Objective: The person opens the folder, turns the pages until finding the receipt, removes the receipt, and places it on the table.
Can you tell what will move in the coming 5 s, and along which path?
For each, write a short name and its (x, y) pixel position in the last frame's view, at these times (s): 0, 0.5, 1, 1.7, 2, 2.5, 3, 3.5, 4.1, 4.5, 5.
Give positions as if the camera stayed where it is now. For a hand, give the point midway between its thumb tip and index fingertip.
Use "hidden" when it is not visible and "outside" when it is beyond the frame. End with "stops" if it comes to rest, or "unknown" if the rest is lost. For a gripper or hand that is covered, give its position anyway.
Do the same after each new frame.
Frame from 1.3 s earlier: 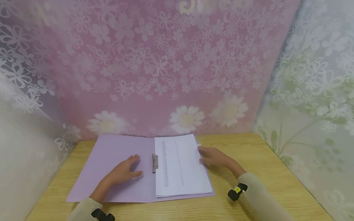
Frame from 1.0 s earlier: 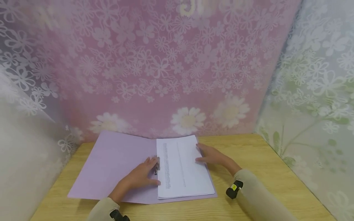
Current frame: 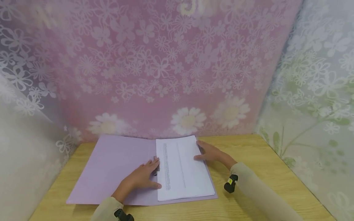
white printed page: (183, 168) (183, 168) (183, 168) (182, 165) (182, 165) (180, 165) (177, 164) (170, 162) (161, 162) (155, 164) (149, 166)
left hand: (165, 172) (165, 172) (165, 173) (164, 173) (165, 173) (165, 173) (165, 172) (161, 147) (154, 149) (148, 153) (142, 158)
right hand: (199, 149) (198, 147) (196, 144) (200, 143) (198, 149) (193, 153) (185, 158) (179, 161) (174, 165) (171, 167) (167, 167)

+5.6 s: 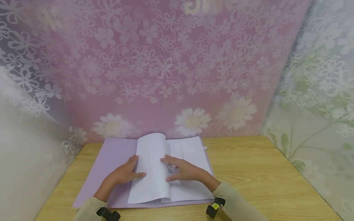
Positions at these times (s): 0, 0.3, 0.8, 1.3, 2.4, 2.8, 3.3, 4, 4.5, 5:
white printed page: (150, 169) (149, 170) (143, 170) stops
left hand: (145, 164) (148, 165) (153, 167) (154, 171) unknown
right hand: (167, 169) (167, 169) (164, 170) (179, 153) (203, 146) (203, 146) (203, 141) (202, 149) (197, 155) (194, 157)

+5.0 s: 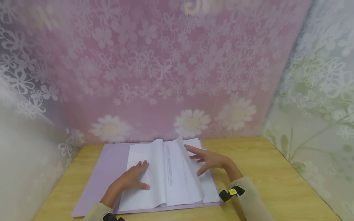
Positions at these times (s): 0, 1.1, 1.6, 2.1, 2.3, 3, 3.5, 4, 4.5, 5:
white printed page: (188, 170) (180, 168) (174, 169) (167, 170) (163, 169) (152, 171) (146, 173) stops
left hand: (153, 175) (153, 173) (154, 159) (157, 156) (155, 156) (147, 162) (152, 164) (158, 170) stops
right hand: (193, 159) (185, 164) (182, 165) (176, 166) (174, 166) (169, 174) (167, 178) (167, 179) (175, 165) (196, 147)

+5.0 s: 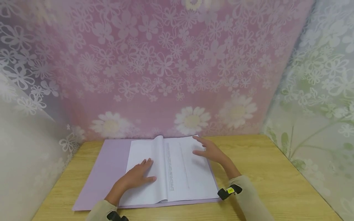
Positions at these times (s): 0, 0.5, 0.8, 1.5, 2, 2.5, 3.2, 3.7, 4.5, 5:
white printed page: (188, 168) (188, 168) (188, 168) (189, 169) (190, 168) (191, 167) (191, 169) (186, 166) (171, 170) (165, 170)
left hand: (158, 168) (158, 168) (158, 168) (158, 168) (158, 168) (158, 169) (158, 168) (158, 167) (153, 154) (153, 154)
right hand: (196, 144) (201, 145) (202, 146) (201, 147) (200, 144) (201, 140) (197, 152) (188, 160) (178, 166) (175, 167)

